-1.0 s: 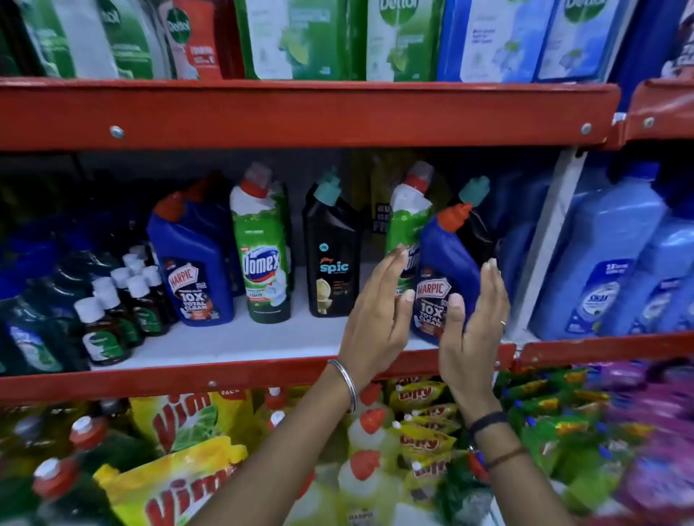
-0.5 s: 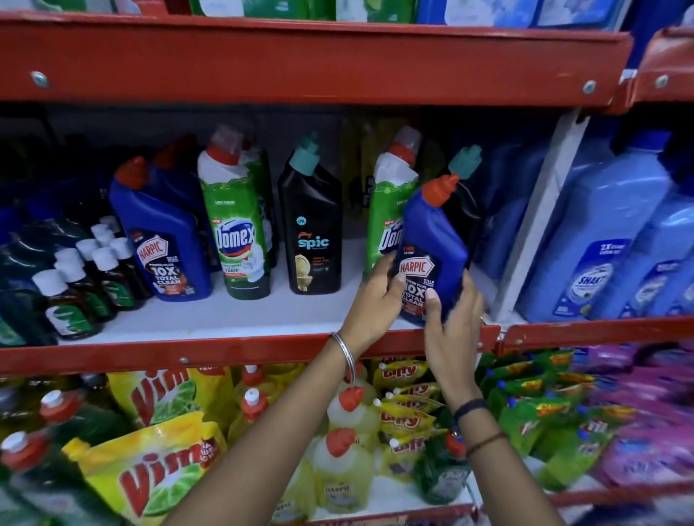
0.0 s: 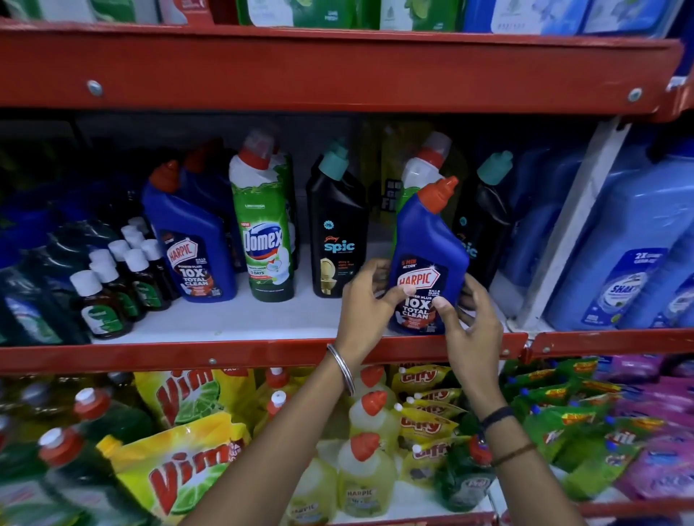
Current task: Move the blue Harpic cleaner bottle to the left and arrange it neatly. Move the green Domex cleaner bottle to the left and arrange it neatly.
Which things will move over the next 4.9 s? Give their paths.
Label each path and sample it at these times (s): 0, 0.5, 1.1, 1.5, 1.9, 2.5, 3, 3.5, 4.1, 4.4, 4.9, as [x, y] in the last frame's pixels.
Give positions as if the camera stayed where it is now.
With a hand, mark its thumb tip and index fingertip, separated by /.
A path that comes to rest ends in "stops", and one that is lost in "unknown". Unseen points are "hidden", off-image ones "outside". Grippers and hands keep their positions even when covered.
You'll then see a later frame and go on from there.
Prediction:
blue Harpic cleaner bottle: [427, 260] [263, 239] [170, 262] stops
green Domex cleaner bottle: [416, 184] [416, 184] [416, 184] [416, 184] [416, 184] [418, 219] [424, 227] [360, 231] [259, 239] stops
left hand: [409, 286]/[397, 266] [249, 271]/[236, 243] [156, 289]/[137, 259] [159, 290]/[132, 258] [263, 282]/[261, 257] [404, 264]/[394, 240] [407, 274]/[400, 239] [348, 284]/[333, 254] [250, 291]/[230, 252] [246, 294]/[229, 251] [349, 282]/[340, 238]
right hand: [438, 295]/[454, 270] [280, 279]/[297, 248] [188, 294]/[215, 263] [195, 299]/[213, 268] [315, 281]/[319, 267] [425, 269]/[438, 243] [418, 268]/[432, 246] [361, 278]/[376, 258] [269, 283]/[287, 261] [264, 280]/[284, 260] [391, 283]/[425, 255]

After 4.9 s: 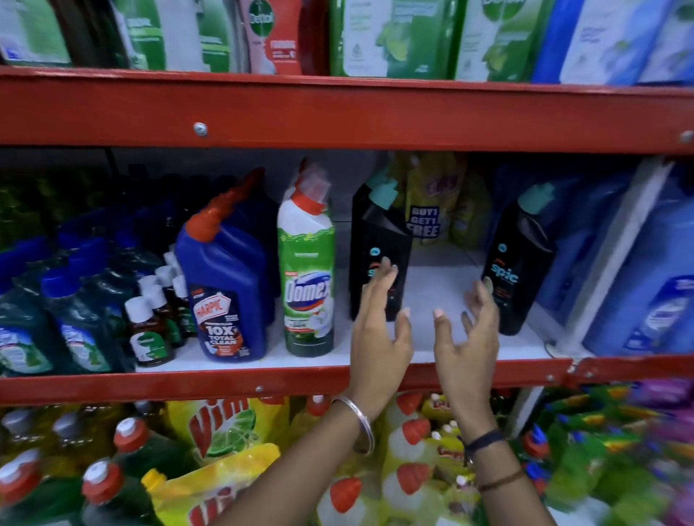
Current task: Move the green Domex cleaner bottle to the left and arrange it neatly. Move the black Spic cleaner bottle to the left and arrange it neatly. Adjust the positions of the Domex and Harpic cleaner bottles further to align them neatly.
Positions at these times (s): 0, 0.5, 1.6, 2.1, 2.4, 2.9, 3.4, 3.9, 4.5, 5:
black Spic cleaner bottle: [517, 264] [513, 262] [412, 270] [386, 278] stops
left hand: [402, 308]/[394, 266] [481, 287]/[465, 262] [391, 314]/[383, 270] [373, 318]/[358, 277] [368, 311]/[360, 269] [365, 312]/[352, 269] [301, 315]/[290, 279] [267, 309]/[282, 267] [189, 323]/[204, 276] [148, 309]/[174, 273]
right hand: [442, 309]/[474, 281] [503, 303]/[540, 283] [419, 315]/[437, 283] [393, 318]/[405, 288] [434, 297]/[413, 290] [438, 298]/[412, 286] [375, 334]/[359, 296] [344, 305]/[324, 281] [283, 337]/[282, 296] [251, 306]/[262, 285]

